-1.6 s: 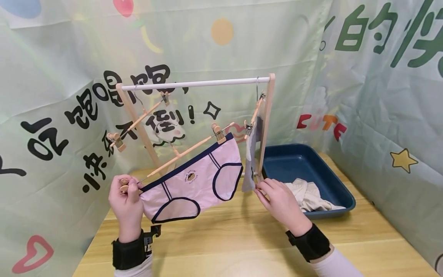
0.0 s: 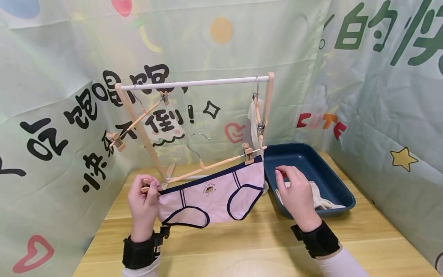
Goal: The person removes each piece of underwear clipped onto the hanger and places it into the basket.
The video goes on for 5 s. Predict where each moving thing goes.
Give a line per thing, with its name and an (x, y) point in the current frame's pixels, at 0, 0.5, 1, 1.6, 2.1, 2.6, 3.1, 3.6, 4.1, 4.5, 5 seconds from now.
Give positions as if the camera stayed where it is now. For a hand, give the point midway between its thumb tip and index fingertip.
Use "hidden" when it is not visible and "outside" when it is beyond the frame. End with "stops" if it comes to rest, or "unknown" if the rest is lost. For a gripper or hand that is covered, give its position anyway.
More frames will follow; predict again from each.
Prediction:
pink underwear with navy trim: (211, 195) (215, 201) (220, 204) (222, 208) (224, 212) (225, 213) (225, 215) (226, 215) (228, 214) stops
wooden clip hanger: (204, 169) (209, 174) (218, 178) (223, 182) (227, 185) (229, 186) stops
left hand: (156, 183) (164, 184) (171, 184) (177, 186) (182, 186) (184, 187) (185, 187) (185, 188) (187, 187) (188, 188) (191, 188)
right hand: (281, 172) (284, 170) (286, 167) (280, 170) (274, 175) (270, 181) (271, 186) stops

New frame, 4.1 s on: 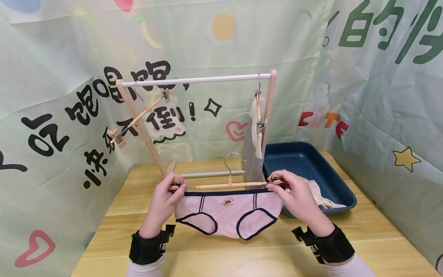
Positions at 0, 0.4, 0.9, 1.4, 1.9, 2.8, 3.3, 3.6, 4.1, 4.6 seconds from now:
pink underwear with navy trim: (228, 212) (230, 212) (230, 211) (231, 211) (231, 213) (231, 214) (232, 215) (232, 216) (232, 217) (235, 218)
wooden clip hanger: (230, 185) (231, 185) (231, 184) (231, 184) (230, 185) (226, 187) (225, 189) (223, 190) stops
left hand: (188, 185) (189, 186) (192, 186) (193, 180) (202, 181) (220, 187) (226, 189) (228, 189) (230, 195) (232, 197)
right hand: (274, 185) (274, 184) (273, 184) (274, 184) (272, 185) (268, 188) (266, 190) stops

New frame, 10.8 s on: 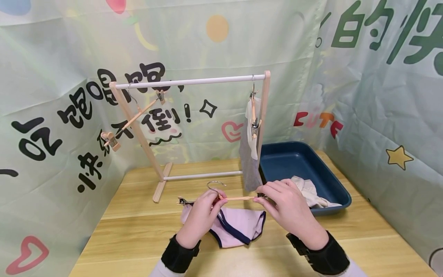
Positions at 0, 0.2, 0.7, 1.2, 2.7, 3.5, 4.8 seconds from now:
wooden clip hanger: (222, 199) (222, 199) (222, 199) (222, 199) (221, 199) (224, 201) (231, 204)
left hand: (230, 201) (230, 201) (229, 201) (230, 201) (228, 201) (231, 203) (236, 208)
right hand: (258, 198) (259, 198) (258, 198) (258, 198) (256, 194) (247, 202) (239, 208)

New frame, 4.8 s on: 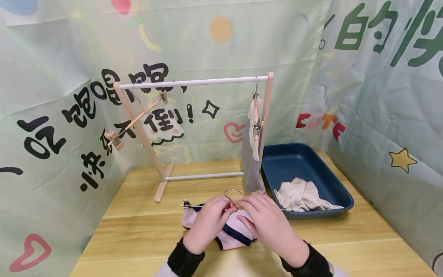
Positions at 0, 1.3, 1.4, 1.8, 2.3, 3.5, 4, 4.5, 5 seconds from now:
wooden clip hanger: (233, 205) (235, 207) (235, 207) (236, 207) (240, 204) (248, 196) stops
left hand: (238, 209) (241, 211) (242, 211) (241, 207) (226, 196) (208, 184) stops
right hand: (241, 209) (243, 213) (243, 212) (244, 211) (246, 207) (255, 199) stops

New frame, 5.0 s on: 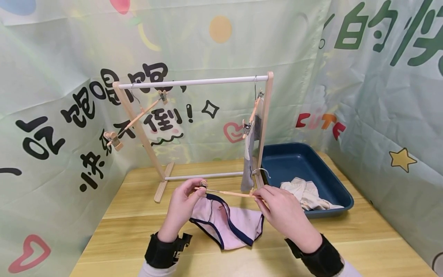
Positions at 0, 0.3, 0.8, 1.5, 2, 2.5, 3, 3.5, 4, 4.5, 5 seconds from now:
wooden clip hanger: (251, 196) (252, 196) (252, 197) (255, 199) (256, 201) (256, 201) (257, 201) (257, 201) (259, 200) stops
left hand: (209, 186) (210, 187) (212, 187) (215, 191) (216, 192) (216, 193) (217, 192) (218, 194) (219, 194) stops
right hand: (258, 199) (258, 200) (259, 200) (261, 203) (261, 205) (262, 205) (262, 205) (263, 205) (264, 204) stops

